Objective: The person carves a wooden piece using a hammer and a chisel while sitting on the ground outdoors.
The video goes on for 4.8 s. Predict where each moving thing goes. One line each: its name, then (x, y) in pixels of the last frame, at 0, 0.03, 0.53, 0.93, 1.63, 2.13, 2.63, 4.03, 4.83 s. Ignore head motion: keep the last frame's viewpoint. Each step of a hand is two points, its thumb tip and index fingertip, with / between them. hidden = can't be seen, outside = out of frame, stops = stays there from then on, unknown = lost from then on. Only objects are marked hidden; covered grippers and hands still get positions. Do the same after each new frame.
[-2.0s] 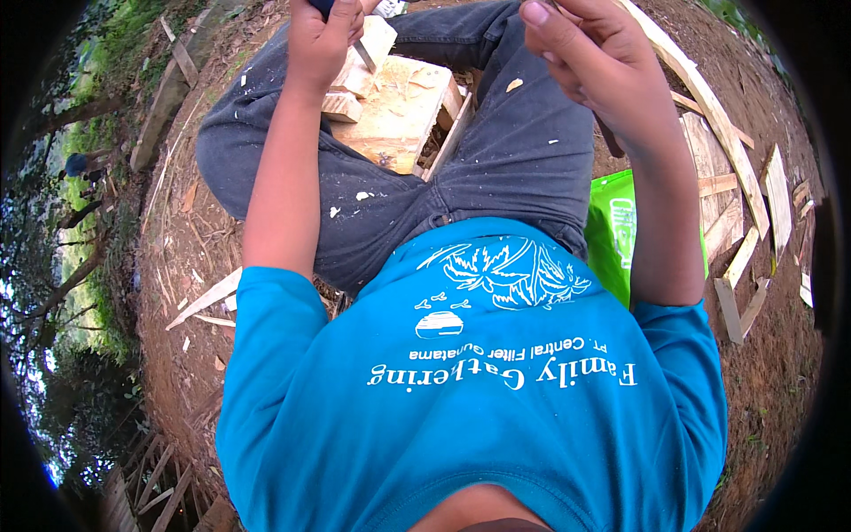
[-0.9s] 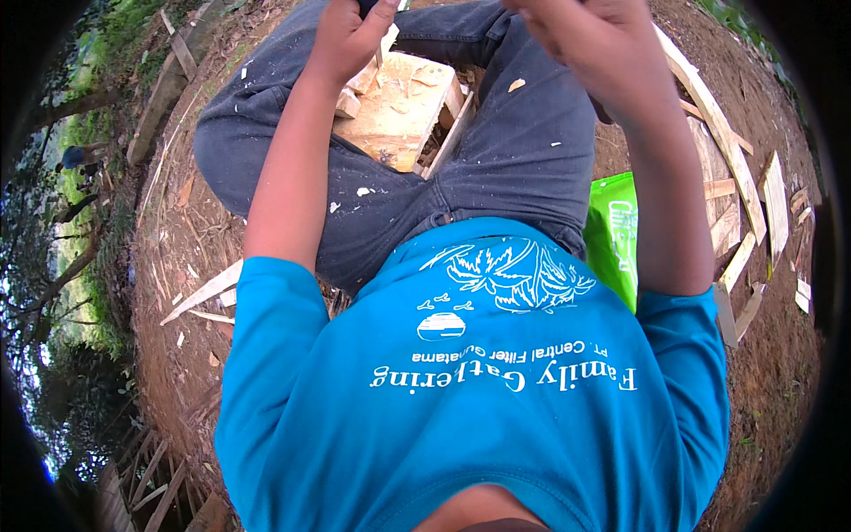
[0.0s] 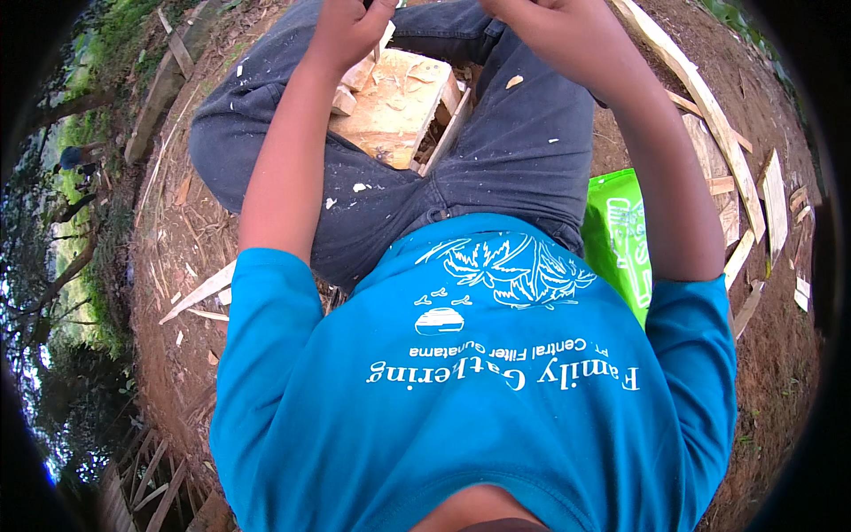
blue-handled chisel: (370, 11) (372, 7) (356, 2) (378, 5) outside (455, 17) (598, 46) (573, 51) (566, 54)
wooden-handled hammer: (548, 7) (550, 2) (572, 8) (557, 14) outside (484, 17) (619, 58) (589, 68) (584, 69)
carved wooden piece: (362, 66) (362, 66) (362, 66) (362, 66) (362, 66) (365, 55) (388, 45) (312, 109) (333, 112)
left hand: outside outside outside outside outside (381, 28)/(346, 4) (403, 46)/(381, 9) (202, 127)/(267, 42) (288, 61)/(294, 56)
right hand: outside outside outside outside (405, 32)/outside (442, 41)/outside (590, 55)/(607, 16) (566, 64)/(573, 19) (560, 62)/(567, 18)

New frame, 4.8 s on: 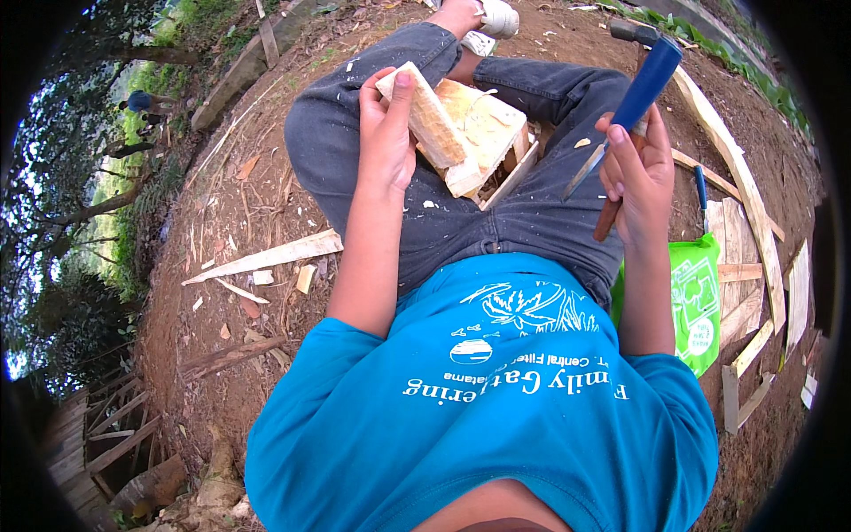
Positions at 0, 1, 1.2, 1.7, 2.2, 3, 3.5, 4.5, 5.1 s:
blue-handled chisel: (622, 121) (616, 119) (616, 117) (616, 123) (616, 126) (460, 27) (455, 31) (444, 36) (438, 42)
wooden-handled hammer: (636, 136) (630, 125) (629, 129) (632, 133) (631, 137) (495, 26) (484, 33) (475, 44) (469, 42)
carved wooden piece: (431, 126) (440, 136) (450, 141) (452, 135) (419, 123) (406, 108) (408, 99) (419, 113) (408, 116)
left hand: (396, 75)/(398, 73) (435, 83)/(431, 63) (459, 97)/(444, 82) (469, 183)/(444, 113) (398, 129)/(395, 62) (391, 86)/(401, 56) (411, 53)/(408, 33) (420, 66)/(423, 33) (442, 13)/(436, 27)
right hand: (617, 126)/(629, 90) (612, 123)/(622, 86) (610, 125)/(620, 86) (614, 130)/(625, 88) (611, 136)/(622, 89) (447, 15)/outside (441, 31)/outside (434, 35)/outside (438, 17)/outside

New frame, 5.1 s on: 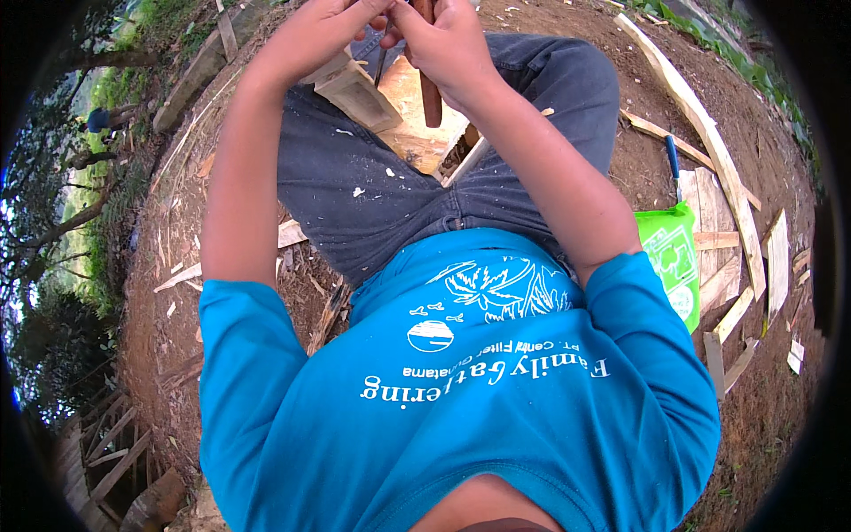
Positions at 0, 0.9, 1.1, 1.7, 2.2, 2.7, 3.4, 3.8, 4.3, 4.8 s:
blue-handled chisel: (390, 16) (396, 18) (387, 2) (396, 1) outside outside (407, 11) (412, 8) (416, 18) (420, 26)
wooden-handled hammer: (423, 13) outside outside hidden hidden hidden outside hidden outside outside
left hand: outside/(388, 1) outside outside outside outside (420, 6)/outside (425, 21)/outside (427, 18)/outside (430, 25)/outside (432, 34)/(430, 6)
right hand: outside (385, 3)/outside outside unknown

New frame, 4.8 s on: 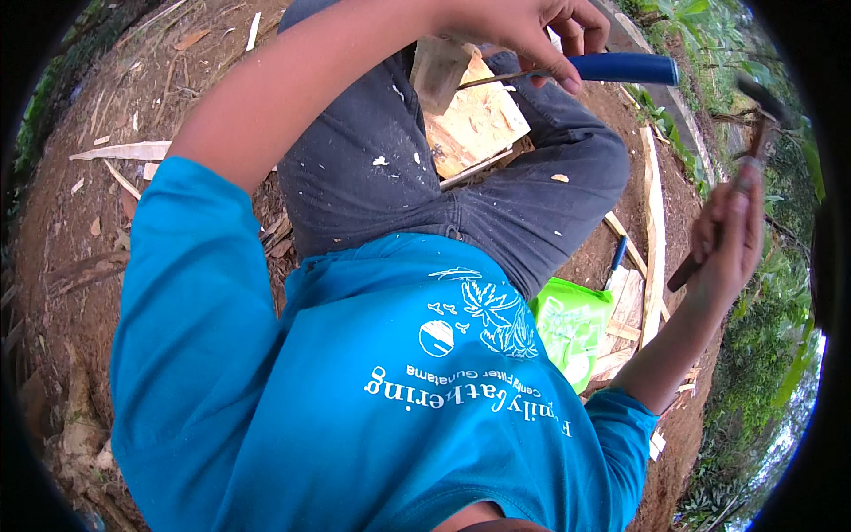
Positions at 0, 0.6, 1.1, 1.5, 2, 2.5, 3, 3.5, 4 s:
blue-handled chisel: (564, 68) (566, 76) (565, 77) (553, 86) (561, 85) (539, 41) (528, 42) (528, 37) (531, 34)
wooden-handled hammer: (747, 176) (752, 187) (768, 210) (677, 161) (663, 91) (625, 75) (610, 88) (611, 99) (611, 90)
carved wooden piece: (440, 64) (444, 63) (444, 63) (437, 65) (445, 66) (424, 55) stops
left hand: (573, 86)/(581, 60) (571, 99)/(577, 71) (570, 96)/(578, 67) (561, 100)/(568, 70) (563, 100)/(576, 77) (520, 47)/(524, 39) (505, 57)/(504, 52) (502, 49)/(498, 43) (506, 49)/(501, 42)
right hand: (728, 191)/(733, 153) (726, 200)/(731, 159) (756, 230)/(768, 188) (674, 184)/(676, 151) (633, 87)/(660, 55) (600, 19)/outside (587, 1)/outside outside outside

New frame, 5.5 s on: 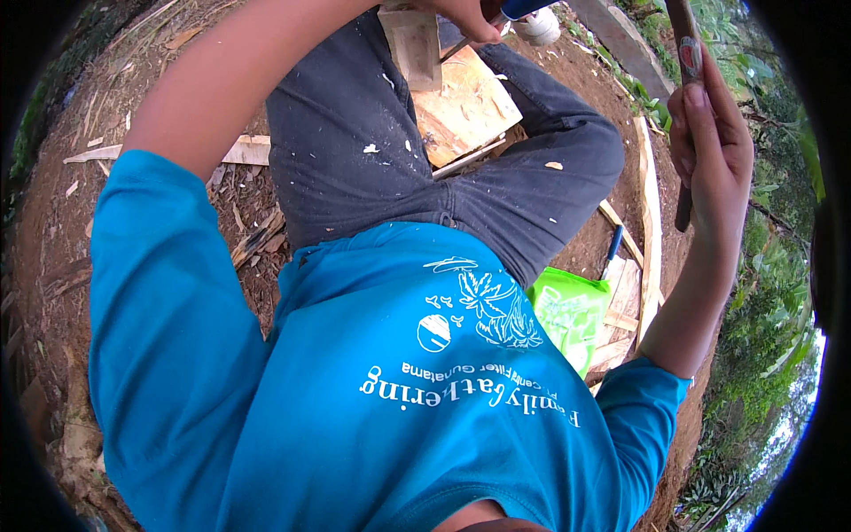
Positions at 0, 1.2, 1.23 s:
wooden-handled hammer: (690, 64) (697, 54) (678, 49)
left hand: (492, 37)/(486, 20) (517, 28)/(510, 16) (516, 27)/(508, 14)
right hand: (710, 94)/(703, 50) (699, 78)/(703, 38) (691, 78)/(700, 37)

